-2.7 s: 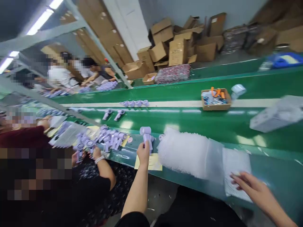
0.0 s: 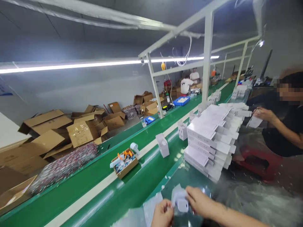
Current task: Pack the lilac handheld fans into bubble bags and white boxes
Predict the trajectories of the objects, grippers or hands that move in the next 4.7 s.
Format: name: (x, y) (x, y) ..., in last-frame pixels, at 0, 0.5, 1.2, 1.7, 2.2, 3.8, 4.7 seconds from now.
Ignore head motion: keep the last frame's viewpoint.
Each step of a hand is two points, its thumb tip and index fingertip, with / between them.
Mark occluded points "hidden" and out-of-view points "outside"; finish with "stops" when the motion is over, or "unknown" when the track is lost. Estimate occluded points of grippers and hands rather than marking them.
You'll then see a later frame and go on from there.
lilac handheld fan: (181, 202) (172, 191) (154, 204) (159, 194) (173, 189) hidden hidden
bubble bag: (179, 198) (172, 191) (151, 203) (156, 192) (172, 190) hidden hidden
white box: hidden hidden (187, 170) (168, 191) (174, 191) (161, 149) (161, 149)
right hand: (186, 197)/(187, 201) (176, 194)/(176, 195) (196, 178)/(196, 178) (177, 207)/(174, 192) (179, 206)/(176, 187) unknown

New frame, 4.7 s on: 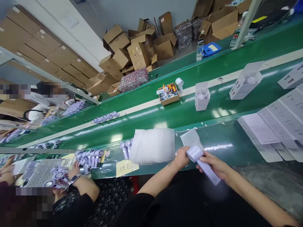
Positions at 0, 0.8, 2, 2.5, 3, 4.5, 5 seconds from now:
lilac handheld fan: (203, 164) (205, 174) (200, 166) (206, 152) (188, 139) (193, 104) hidden
bubble bag: (191, 141) (186, 141) (203, 157) (207, 151) (187, 138) (194, 104) hidden
white box: hidden hidden hidden hidden hidden (193, 104) (198, 100)
bubble bag: hidden hidden hidden hidden hidden (162, 148) (184, 161)
left hand: (190, 153)/(192, 153) (187, 162)/(189, 163) (194, 161)/(198, 154) (207, 166)/(208, 145) (180, 134)/(178, 133) (151, 149)/(155, 150) (120, 152)/(118, 158)
right hand: (201, 159)/(198, 152) (199, 163)/(198, 158) (207, 164)/(212, 164) (216, 148)/(217, 148) unknown

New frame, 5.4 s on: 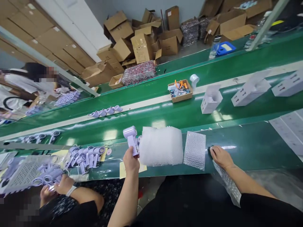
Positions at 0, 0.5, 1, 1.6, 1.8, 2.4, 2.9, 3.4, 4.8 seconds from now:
lilac handheld fan: (132, 140) (201, 134) (239, 131) (270, 154) (272, 163) (249, 184) (239, 185) (240, 181) (260, 161)
bubble bag: (226, 180) (226, 147) (238, 144) (239, 138) (242, 139) (236, 152) (234, 161) (228, 161) (269, 164)
left hand: (131, 147)/(133, 150) (192, 140)/(193, 144) (218, 134)/(218, 138) (224, 135)/(215, 133) (222, 141)/(218, 141) (215, 161)/(219, 162) (218, 156)/(216, 156) (203, 155)/(204, 153) (240, 148)/(235, 148)
right hand: (210, 151)/(209, 150) (214, 118)/(210, 121) (232, 128)/(226, 131) (255, 153)/(243, 149) (256, 161)/(237, 144) (231, 169)/(227, 160) (225, 168)/(220, 161) (228, 169)/(225, 160) outside

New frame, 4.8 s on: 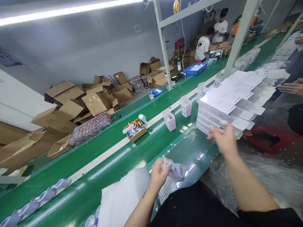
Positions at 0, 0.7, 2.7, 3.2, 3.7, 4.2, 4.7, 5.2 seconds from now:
lilac handheld fan: (173, 170) (164, 154) hidden hidden hidden hidden hidden hidden
bubble bag: (173, 170) (163, 154) hidden hidden hidden hidden hidden hidden
white box: hidden (178, 152) (160, 127) stops
lilac handheld fan: hidden hidden outside (153, 182) (185, 169) (190, 179) (185, 188) (182, 181)
bubble bag: (167, 188) (167, 188) (167, 188) (167, 188) (166, 181) (162, 172) (162, 170) (163, 159)
left hand: (172, 164)/(171, 164) (151, 147)/(152, 151) outside (145, 190)/(152, 191) (169, 200)/(170, 198) (167, 185)/(168, 185) (170, 188)/(172, 188) (169, 181)/(170, 180)
right hand: (207, 127)/(215, 123) (180, 161)/(176, 155) unknown

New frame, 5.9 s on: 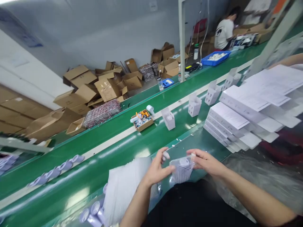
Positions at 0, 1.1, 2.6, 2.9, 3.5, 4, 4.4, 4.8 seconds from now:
lilac handheld fan: (182, 167) (161, 157) hidden hidden hidden hidden hidden hidden
bubble bag: (181, 170) (158, 156) hidden hidden hidden hidden hidden hidden
white box: hidden (172, 160) (157, 124) stops
lilac handheld fan: hidden hidden (75, 226) (142, 180) (172, 193) (178, 185) (183, 181) (186, 190)
bubble bag: hidden hidden hidden hidden (152, 169) (156, 164) (161, 166) (180, 176)
left hand: (176, 171)/(172, 153) (155, 154)/(153, 153) (86, 222)/(90, 226) (139, 196)/(144, 192) (156, 181)/(154, 182) (163, 184)/(165, 186) (173, 181)/(174, 182) (179, 180)/(176, 182)
right hand: (190, 158)/(191, 161) (176, 168)/(175, 159) unknown

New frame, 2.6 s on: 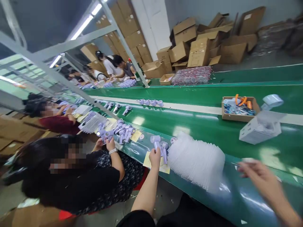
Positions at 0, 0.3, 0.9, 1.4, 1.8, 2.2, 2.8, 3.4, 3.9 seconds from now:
lilac handheld fan: (156, 144) (232, 178) outside outside outside outside outside (268, 189) (244, 191)
bubble bag: hidden hidden (242, 176) (277, 190) (277, 196) outside outside (267, 186) (242, 189)
left hand: (161, 148)/(162, 152) (223, 189)/(222, 187) (243, 194)/(237, 191) outside outside outside unknown

